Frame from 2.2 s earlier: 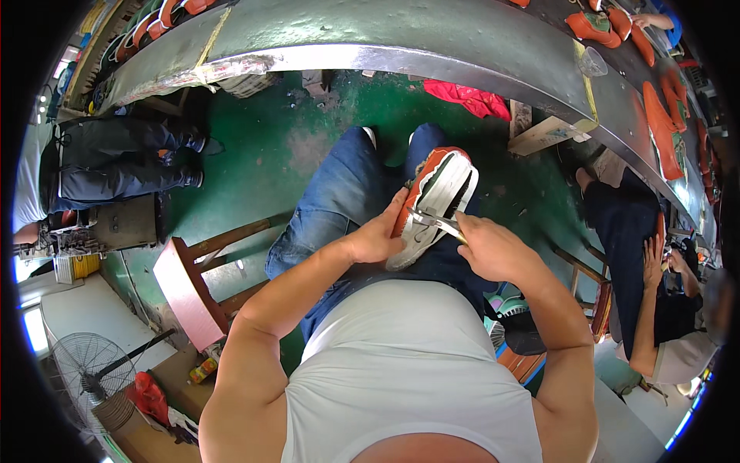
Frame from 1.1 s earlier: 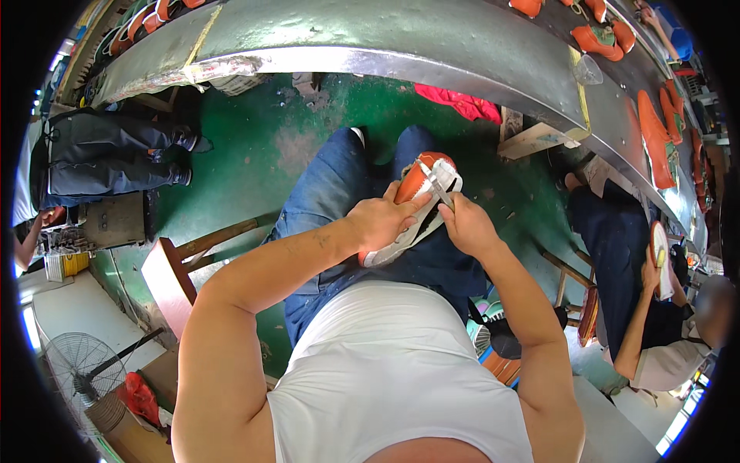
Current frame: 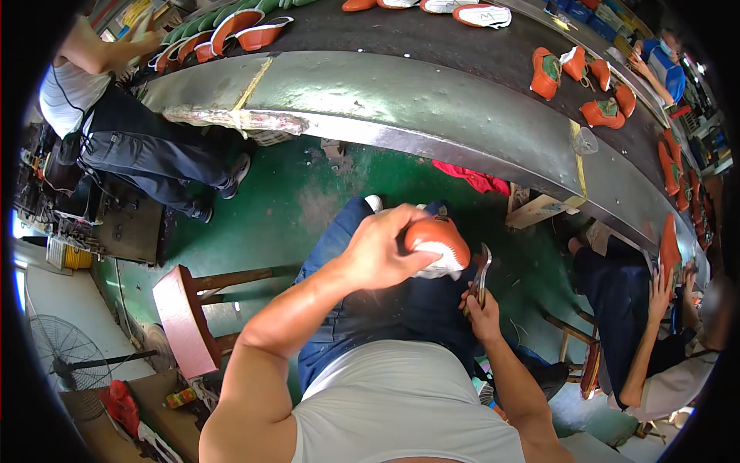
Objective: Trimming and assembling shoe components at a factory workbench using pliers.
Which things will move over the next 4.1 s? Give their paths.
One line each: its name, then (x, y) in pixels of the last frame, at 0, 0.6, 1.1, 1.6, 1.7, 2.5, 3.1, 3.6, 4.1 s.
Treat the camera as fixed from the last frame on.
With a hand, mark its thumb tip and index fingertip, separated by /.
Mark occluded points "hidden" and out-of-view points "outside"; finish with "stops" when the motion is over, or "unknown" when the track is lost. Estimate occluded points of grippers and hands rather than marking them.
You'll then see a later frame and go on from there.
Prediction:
metal lasting pliers: (481, 275) (444, 276) (437, 283) (462, 275) (462, 255) (449, 308) (455, 312) (465, 273) (499, 88)
orange shoe on green last: (436, 243) (418, 273) (415, 272) (418, 274) (419, 275) (424, 271) (425, 273) (411, 271) (390, 76)
left hand: (426, 256)/(425, 217) (403, 246)/(415, 248) (415, 249)/(412, 239) (432, 256)/(421, 248) (434, 259)/(421, 250) (426, 276)/(412, 243) (418, 305)/(401, 260) (423, 256)/(409, 250) (415, 45)/(409, 39)
right hand: (473, 295)/(468, 289) (459, 296)/(457, 273) (434, 297)/(439, 293) (466, 287)/(459, 297) (459, 273)/(461, 286) (453, 326)/(455, 318) (464, 331)/(459, 333) (473, 289)/(474, 295) (506, 104)/(516, 94)

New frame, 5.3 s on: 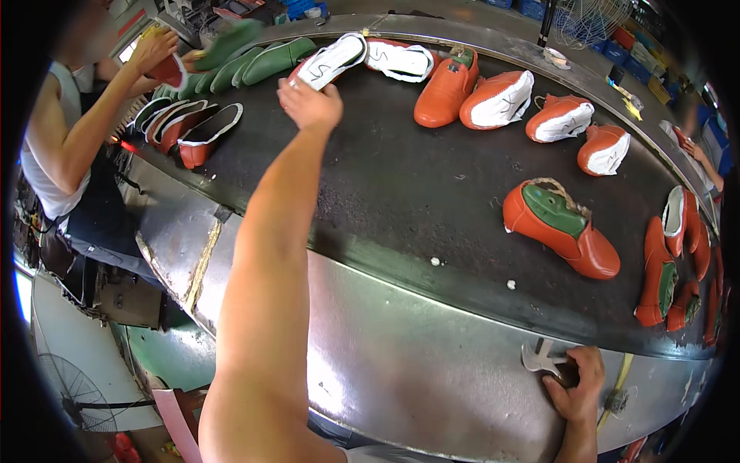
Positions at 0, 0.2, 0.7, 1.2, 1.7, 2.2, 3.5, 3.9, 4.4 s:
metal lasting pliers: (550, 362) (546, 363) (539, 353) (500, 456) outside outside outside stops
orange shoe on green last: (330, 63) (322, 70) (299, 100) outside outside outside outside outside outside
left hand: (330, 87)/(292, 77) (306, 84)/(268, 89) (291, 115)/(304, 116) outside/(331, 444) outside/(434, 437) outside/(379, 454) outside outside outside
right hand: (544, 381)/(570, 356) (546, 381)/(569, 355) (540, 365)/(565, 342) (508, 425)/(530, 413) outside outside outside outside outside

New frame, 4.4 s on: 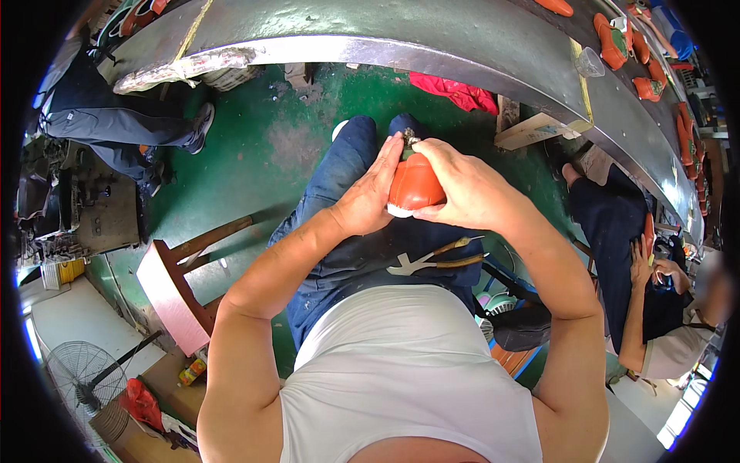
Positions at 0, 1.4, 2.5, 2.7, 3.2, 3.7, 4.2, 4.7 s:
metal lasting pliers: (430, 260) (467, 193) (444, 198) (456, 188) (431, 185) (475, 211) (460, 212) (430, 214)
orange shoe on green last: (415, 179) (406, 203) (415, 193) (404, 193) (407, 195) (406, 176) (398, 205) (402, 205)
left hand: (398, 204)/(400, 138) (389, 231)/(397, 181) (400, 201)/(407, 168) (401, 204)/(414, 173) (389, 211)/(371, 185) (374, 207)/(370, 137) (412, 133)/(418, 145) (385, 178)/(399, 178)
right hand: (422, 209)/(419, 144) (458, 224)/(462, 208) (455, 219)/(457, 206) (459, 211)/(461, 210) (437, 205)/(444, 204) (466, 229)/(457, 225) (467, 234)/(466, 220) (440, 237)/(443, 228)

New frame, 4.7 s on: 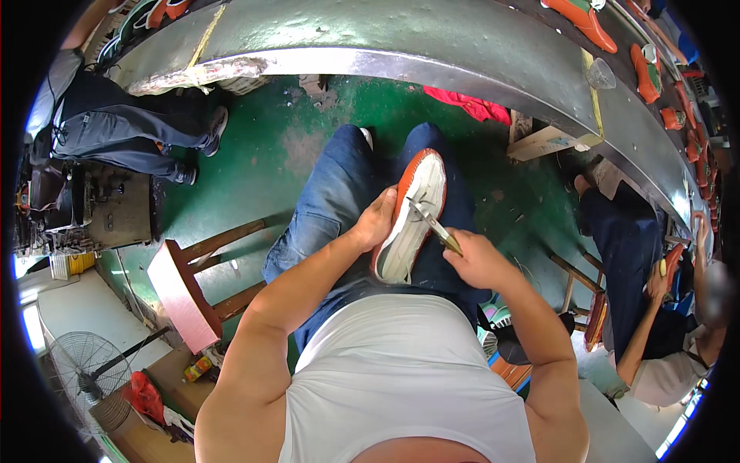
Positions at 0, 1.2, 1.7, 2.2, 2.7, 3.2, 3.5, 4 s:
metal lasting pliers: (436, 227) (463, 223) (437, 262) (439, 236) (523, 88) outside outside outside
orange shoe on green last: (410, 216) (408, 215) (419, 218) (420, 202) (364, 168) outside outside outside
left hand: (393, 189)/(407, 189) (424, 201)/(409, 186) (413, 236)/(396, 198) (411, 250)/(390, 198) (367, 148)/(379, 126) outside outside outside
right hand: (446, 250)/(449, 241) (466, 246)/(473, 251) (450, 276)/(455, 275) (448, 255)/(457, 258) (522, 107)/(535, 91) outside outside outside

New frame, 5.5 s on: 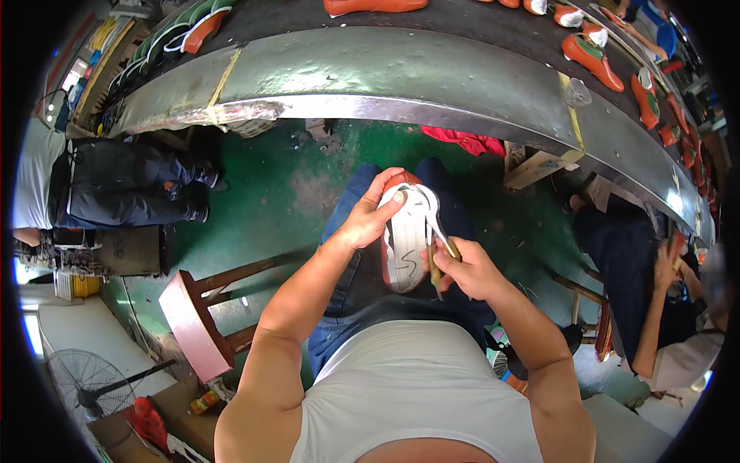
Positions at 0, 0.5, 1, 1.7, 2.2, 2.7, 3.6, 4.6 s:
metal lasting pliers: (438, 237) (430, 217) (443, 224) (453, 210) (429, 252) (428, 220) (448, 214) (444, 254)
orange shoe on green last: (406, 231) (404, 229) (409, 231) (416, 231) (424, 230) (419, 221) (413, 230) (422, 232)
left hand: (404, 194)/(404, 168) (399, 193)/(398, 171) (410, 188)/(407, 172) (393, 244)/(403, 215) (411, 259)/(398, 230) (400, 225)/(393, 206) (405, 256)/(390, 226) (404, 258)/(397, 252)
right hand: (434, 258)/(425, 254) (432, 240)/(436, 236) (456, 251)/(460, 248) (443, 238)/(451, 226) (454, 267)/(446, 241) (448, 235)/(445, 215) (455, 233)/(459, 235) (458, 278)/(454, 256)

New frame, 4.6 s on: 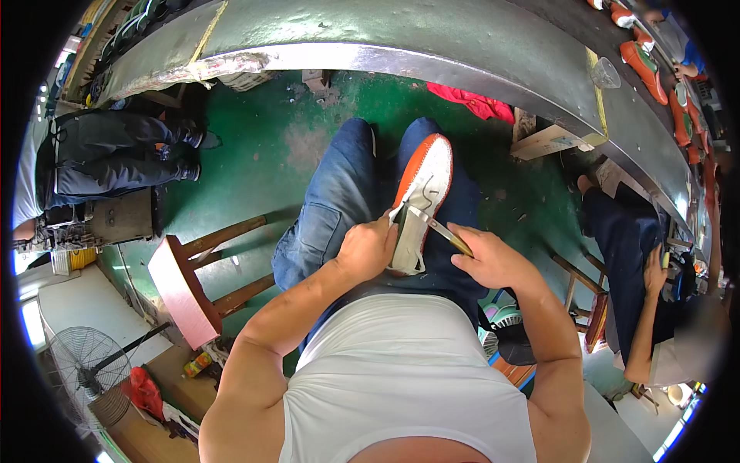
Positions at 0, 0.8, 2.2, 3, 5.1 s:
metal lasting pliers: (443, 231) (437, 212) (425, 238) (450, 257) (450, 257)
orange shoe on green last: (421, 201) (415, 197) (414, 199) (408, 85) (407, 77)
left hand: (398, 229)/(391, 221) (405, 207)/(391, 173) (407, 240)/(388, 190) (363, 71)/(429, 72) (377, 67)/(417, 71)
right hand: (456, 258)/(454, 232) (446, 229)/(448, 218) (435, 250)/(443, 248) (461, 221)/(475, 191) (409, 181)/(426, 143)

